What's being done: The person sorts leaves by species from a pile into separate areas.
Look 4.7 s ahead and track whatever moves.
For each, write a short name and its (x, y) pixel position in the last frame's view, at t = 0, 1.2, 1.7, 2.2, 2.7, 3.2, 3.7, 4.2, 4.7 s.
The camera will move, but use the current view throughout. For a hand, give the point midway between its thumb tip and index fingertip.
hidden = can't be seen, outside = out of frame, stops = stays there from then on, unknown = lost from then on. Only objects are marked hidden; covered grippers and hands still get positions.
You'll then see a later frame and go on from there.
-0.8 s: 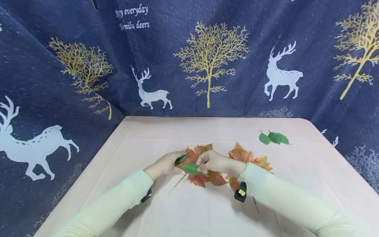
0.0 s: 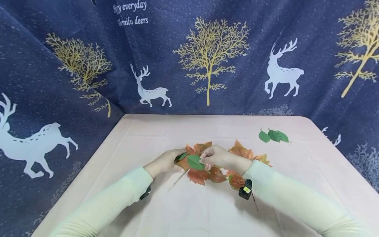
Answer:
small green leaf: (195, 162) (211, 147) (217, 139) (225, 130) (246, 128) (252, 129) (255, 133) stops
right hand: (200, 163) (217, 147) (223, 140) (232, 131) (251, 128) (257, 130) (259, 134) stops

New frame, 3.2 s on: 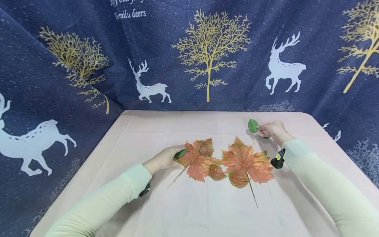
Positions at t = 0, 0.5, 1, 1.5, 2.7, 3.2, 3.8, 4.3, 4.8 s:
right hand: (258, 127) (260, 131) (263, 131) (262, 129) (236, 128) (214, 131) (194, 137) (188, 143) (188, 147)

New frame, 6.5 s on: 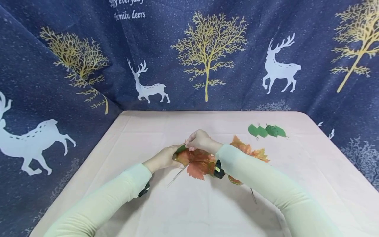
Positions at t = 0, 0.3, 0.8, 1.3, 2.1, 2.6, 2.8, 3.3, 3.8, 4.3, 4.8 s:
dark green leaf: (182, 149) (184, 147) (194, 140) (205, 133) (215, 127) (230, 121) (234, 120) (241, 121) (244, 122) (244, 129) (245, 130)
right hand: (186, 146) (188, 144) (198, 136) (209, 130) (221, 124) (236, 120) (240, 119) (246, 117) (246, 119) (245, 125) (249, 124)

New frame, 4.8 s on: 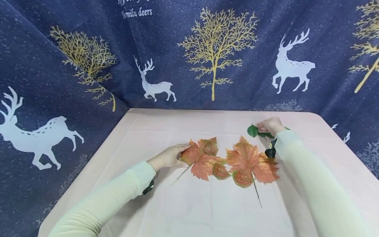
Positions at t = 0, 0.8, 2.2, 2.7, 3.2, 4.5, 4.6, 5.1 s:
small round orange leaf: (243, 178) (243, 178) (243, 178) (243, 178) (244, 178) (243, 181) (244, 181) (242, 169)
right hand: (257, 125) (267, 121) (251, 150) (246, 166) (245, 177) (248, 179) (248, 179) (245, 167)

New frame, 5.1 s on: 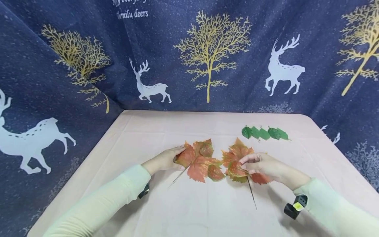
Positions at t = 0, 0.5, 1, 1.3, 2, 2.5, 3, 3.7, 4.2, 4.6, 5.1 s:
small round orange leaf: (237, 169) (231, 153) (231, 138) (229, 132) (228, 122) (228, 124) stops
right hand: (240, 168) (235, 152) (235, 138) (233, 131) (231, 121) (231, 124) (232, 124) (234, 120) (227, 126) (219, 136) (209, 148)

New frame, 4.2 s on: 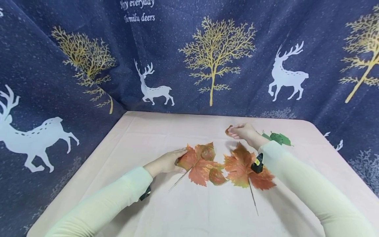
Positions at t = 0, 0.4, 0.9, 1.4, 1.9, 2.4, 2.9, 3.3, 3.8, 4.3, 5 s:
small orange-brown leaf: (208, 153) (208, 153) (208, 153) (206, 152) (205, 152) (212, 142) (219, 129) (220, 130) (223, 132) stops
right hand: (229, 130) (221, 139) (212, 151) (211, 153) (210, 150) (216, 140) (224, 128) (224, 128) (227, 131) (229, 127) (231, 126)

